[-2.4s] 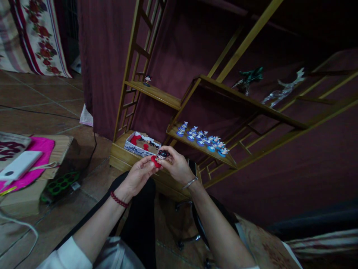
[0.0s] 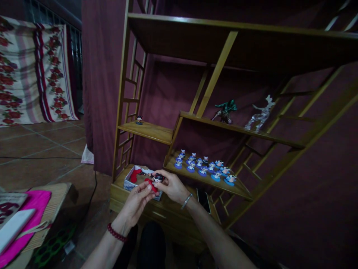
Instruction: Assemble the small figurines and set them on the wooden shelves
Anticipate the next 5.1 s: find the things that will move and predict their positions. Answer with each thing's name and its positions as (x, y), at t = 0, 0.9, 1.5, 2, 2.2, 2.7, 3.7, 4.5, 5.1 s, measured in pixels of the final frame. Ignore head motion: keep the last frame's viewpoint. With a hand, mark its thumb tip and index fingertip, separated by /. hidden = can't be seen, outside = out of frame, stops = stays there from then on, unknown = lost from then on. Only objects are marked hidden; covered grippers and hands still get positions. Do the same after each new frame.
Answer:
black-haired figurine on red base: (156, 182) (150, 161) (147, 149) (145, 145) (145, 143) (146, 144) (148, 139) (150, 124) (151, 124)
left hand: (153, 185)/(154, 184) (147, 163)/(149, 163) (143, 155)/(144, 152) (142, 150)/(142, 147) (142, 148)/(142, 145) (142, 150)/(143, 147) (144, 146)/(144, 142) (142, 132)/(145, 125) (148, 131)/(148, 130)
right hand: (155, 184)/(152, 176) (152, 163)/(151, 152) (144, 157)/(146, 151) (143, 152)/(144, 146) (143, 151)/(145, 144) (144, 147)/(145, 145) (144, 146)/(146, 141) (146, 130)/(150, 125) (148, 127)/(151, 123)

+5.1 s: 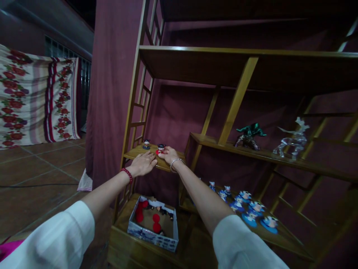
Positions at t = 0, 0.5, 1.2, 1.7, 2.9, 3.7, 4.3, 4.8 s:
left hand: (159, 162)/(158, 159) (157, 158)/(156, 153) (156, 156)/(155, 153) (156, 156)/(155, 152) (156, 155)/(154, 154) (156, 155)/(155, 153) stops
right hand: (157, 155)/(161, 150) (156, 154)/(159, 149) (155, 152)/(159, 148) (155, 152)/(159, 148) (156, 151)/(158, 149) (157, 152)/(157, 150) (155, 148)/(160, 141) (155, 149)/(160, 144)

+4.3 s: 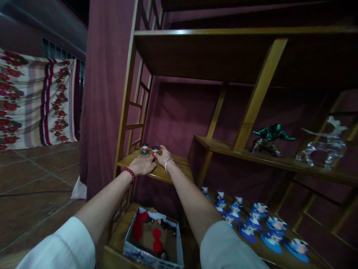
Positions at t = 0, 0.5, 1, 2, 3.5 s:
left hand: (155, 163)/(155, 157) (156, 163)/(155, 157) (156, 163)/(156, 158) (149, 182)/(150, 169) (160, 267)/(161, 261)
right hand: (154, 153)/(160, 145) (154, 154)/(160, 148) (155, 156)/(160, 151) (153, 182)/(152, 172) outside/(161, 268)

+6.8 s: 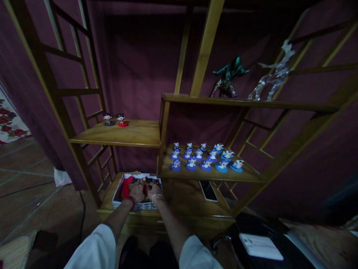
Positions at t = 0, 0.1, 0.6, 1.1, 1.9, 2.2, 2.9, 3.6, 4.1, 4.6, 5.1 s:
black-haired figurine: (150, 186) (150, 189) (151, 201) (152, 223) outside outside outside outside outside outside outside
round red base: hidden hidden hidden (139, 228) outside outside outside outside outside outside outside

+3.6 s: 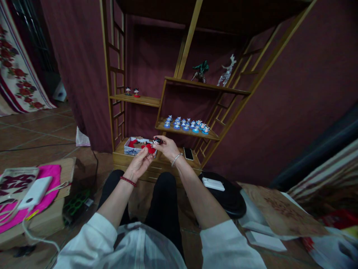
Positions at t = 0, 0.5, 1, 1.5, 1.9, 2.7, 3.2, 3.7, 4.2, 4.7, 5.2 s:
black-haired figurine: (157, 142) (155, 144) (151, 145) (151, 146) (151, 147) (151, 139) (150, 136) (147, 125) (148, 129) (150, 128) (151, 114)
round red base: (150, 149) (149, 151) (149, 153) (150, 154) (150, 154) (150, 145) (149, 142) (147, 133) (148, 138) (150, 139) (149, 126)
left hand: (148, 148)/(151, 146) (148, 149)/(150, 148) (146, 151)/(148, 150) (148, 151)/(150, 151) (148, 151)/(150, 151) (149, 143)/(149, 143) (148, 140)/(148, 139) (145, 131)/(146, 131) (146, 136)/(147, 135) (148, 136)/(148, 135) (147, 124)/(147, 121)
right hand: (153, 146)/(153, 139) (152, 149)/(151, 141) (150, 150)/(147, 143) (151, 150)/(147, 146) (151, 150)/(147, 146) (151, 142)/(147, 138) (150, 139)/(145, 134) (148, 130)/(143, 123) (147, 135)/(144, 128) (150, 135)/(146, 127) (151, 121)/(148, 111)

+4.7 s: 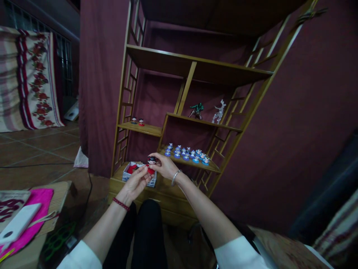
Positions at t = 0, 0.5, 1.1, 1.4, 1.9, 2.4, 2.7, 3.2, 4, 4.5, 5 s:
black-haired figurine: (152, 161) (153, 149) (140, 181) hidden hidden hidden hidden hidden hidden hidden hidden
round red base: (150, 170) (151, 158) (133, 164) (130, 171) (126, 168) (136, 176) (145, 184) (151, 191) (142, 184) (138, 180) (137, 183)
left hand: (149, 168)/(149, 166) (148, 156)/(149, 153) (135, 160)/(138, 159) (129, 169)/(131, 170) (124, 166)/(126, 167) (133, 173)/(135, 174) (144, 183)/(145, 183) (150, 188)/(151, 188) (141, 182)/(143, 182) (136, 178)/(138, 178) (135, 182)/(137, 182)
right hand: (151, 167)/(148, 158) (152, 154)/(150, 144) (152, 160)/(151, 158) (151, 172)/(151, 171) (149, 175)/(147, 175) (146, 176)/(145, 175) (147, 177)/(146, 177) (149, 179)/(148, 179) (153, 185)/(151, 185) (145, 181)/(143, 181) (143, 186)/(141, 185)

